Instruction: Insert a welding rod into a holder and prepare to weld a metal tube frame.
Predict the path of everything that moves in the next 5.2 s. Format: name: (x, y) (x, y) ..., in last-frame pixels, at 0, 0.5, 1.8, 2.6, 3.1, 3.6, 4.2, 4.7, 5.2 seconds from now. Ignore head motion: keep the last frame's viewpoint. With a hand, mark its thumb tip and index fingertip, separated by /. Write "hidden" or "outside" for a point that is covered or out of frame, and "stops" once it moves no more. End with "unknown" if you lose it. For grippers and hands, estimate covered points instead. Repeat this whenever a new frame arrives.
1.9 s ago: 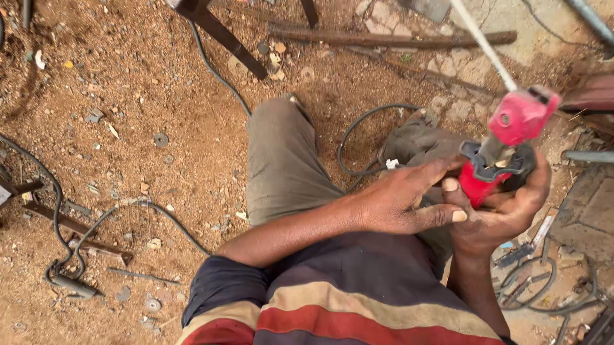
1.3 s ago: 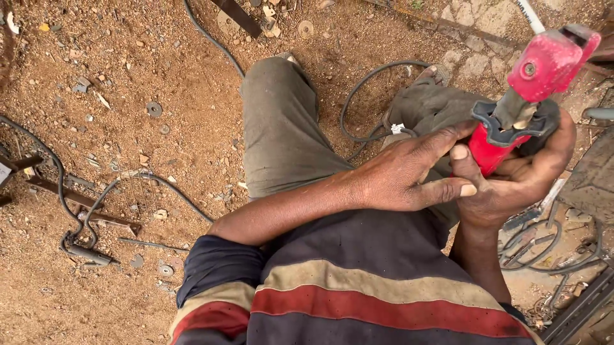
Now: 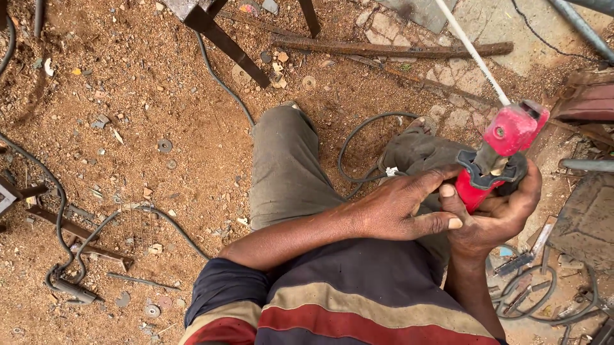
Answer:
red electrode holder with welding rod: (490, 163) (480, 157) (481, 156) (477, 155) (487, 159) (478, 156) (476, 155) (477, 150) (475, 147)
left hand: (453, 229)/(458, 168) (455, 225)/(454, 164) (448, 223)/(451, 168) (450, 221)/(451, 162) (450, 225)/(454, 166) (448, 221)/(453, 165) (447, 220)/(452, 161) (449, 216)/(452, 160) (448, 214)/(450, 159)
right hand: (447, 188)/(520, 166) (443, 183)/(513, 158) (443, 182)/(514, 160) (442, 179)/(510, 155) (446, 184)/(522, 162) (442, 180)/(513, 157) (441, 181)/(510, 156) (442, 176)/(511, 151) (441, 174)/(509, 149)

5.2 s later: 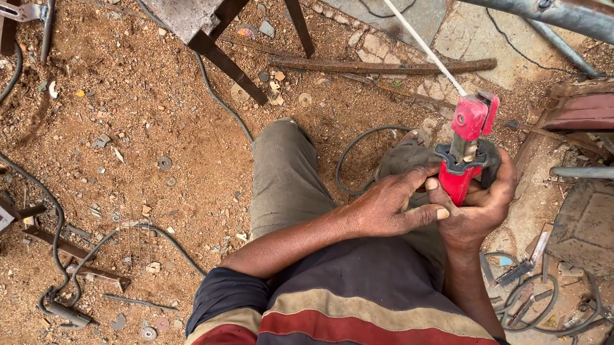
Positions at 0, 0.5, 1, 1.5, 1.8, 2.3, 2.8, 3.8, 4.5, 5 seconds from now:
left hand: (441, 219)/(440, 166) (440, 218)/(439, 167) (439, 217)/(441, 166) (439, 216)/(437, 164) (439, 216)/(438, 164) (441, 220)/(445, 167) (437, 215)/(437, 163) (437, 215)/(436, 165) (432, 218)/(434, 165) (429, 217)/(427, 165)

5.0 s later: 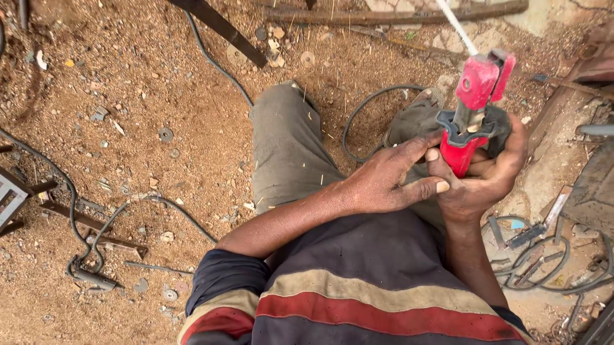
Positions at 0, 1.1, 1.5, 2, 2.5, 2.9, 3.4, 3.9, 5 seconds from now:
red electrode holder with welding rod: (468, 122) (466, 123) (465, 122) (467, 121) (462, 120) (439, 110) (424, 102) (422, 114) (434, 119)
left hand: (440, 191)/(440, 133) (443, 192)/(444, 137) (444, 191)/(445, 135) (445, 192)/(446, 136) (441, 193)/(441, 139) (423, 191)/(415, 132) (416, 184)/(404, 124) (417, 188)/(407, 131) (419, 198)/(413, 136)
right hand: (435, 152)/(510, 122) (436, 150)/(504, 122) (435, 150)/(503, 120) (435, 151)/(505, 121) (433, 151)/(504, 120) (413, 147)/(485, 103) (401, 140)/(472, 95) (402, 151)/(465, 106) (404, 154)/(476, 110)

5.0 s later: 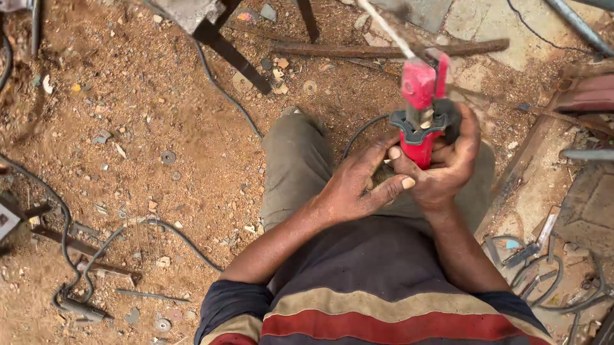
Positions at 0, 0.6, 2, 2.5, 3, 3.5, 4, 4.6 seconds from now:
red electrode holder with welding rod: (419, 117) (352, 102) (476, 123) (475, 128) (458, 134) (459, 133) (478, 119) (455, 109)
left hand: (409, 189)/(401, 133) (356, 168)/(328, 119) (448, 186)/(441, 125) (447, 189)/(446, 126) (441, 193)/(436, 128) (442, 195)/(437, 140) (444, 188)/(440, 130) (434, 183)/(427, 125)
right hand: (393, 150)/(456, 109) (347, 138)/(396, 81) (437, 158)/(518, 116) (429, 167)/(513, 122) (429, 164)/(494, 124) (428, 163)/(494, 120) (436, 156)/(514, 114) (422, 148)/(492, 106)

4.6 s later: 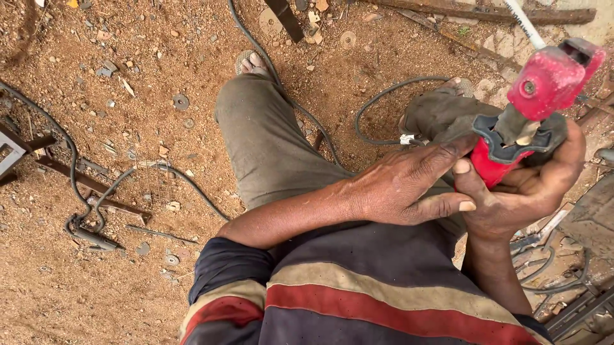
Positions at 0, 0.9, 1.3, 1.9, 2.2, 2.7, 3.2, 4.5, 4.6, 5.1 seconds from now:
red electrode holder with welding rod: (514, 128) (506, 136) (511, 139) (514, 139) (513, 138) (506, 106) (453, 84) (437, 86) (437, 87) (443, 87)
left hand: (465, 212)/(473, 139) (462, 215)/(471, 142) (464, 216)/(474, 147) (468, 217)/(478, 146) (468, 217)/(477, 144) (452, 201)/(451, 127) (425, 185)/(413, 108) (420, 180)/(409, 105) (421, 180)/(409, 105) (423, 183)/(413, 109)
right hand: (460, 168)/(561, 132) (460, 168)/(548, 133) (465, 172)/(564, 131) (467, 171)/(566, 130) (468, 170)/(566, 128) (448, 158)/(550, 101) (418, 136)/(506, 72) (403, 134)/(489, 66) (402, 133)/(482, 73) (406, 134)/(488, 74)

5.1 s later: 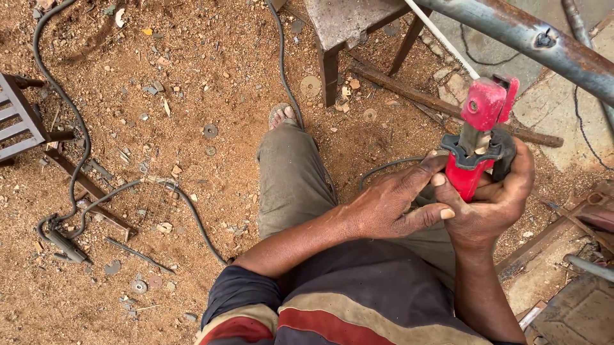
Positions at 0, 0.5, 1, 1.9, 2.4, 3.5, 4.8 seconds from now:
red electrode holder with welding rod: (473, 145) (469, 144) (471, 143) (472, 144) (493, 127) (450, 136) (468, 119)
left hand: (446, 218)/(444, 158) (446, 216)/(443, 155) (445, 216)/(441, 155) (446, 217)/(443, 158) (447, 212)/(444, 157) (441, 204)/(432, 147) (444, 192)/(433, 134)
right hand: (438, 175)/(507, 143) (434, 174)/(502, 140) (436, 174)/(507, 142) (437, 176)/(507, 143) (493, 143)/(475, 133) (427, 162)/(488, 136) (432, 154)/(507, 126)

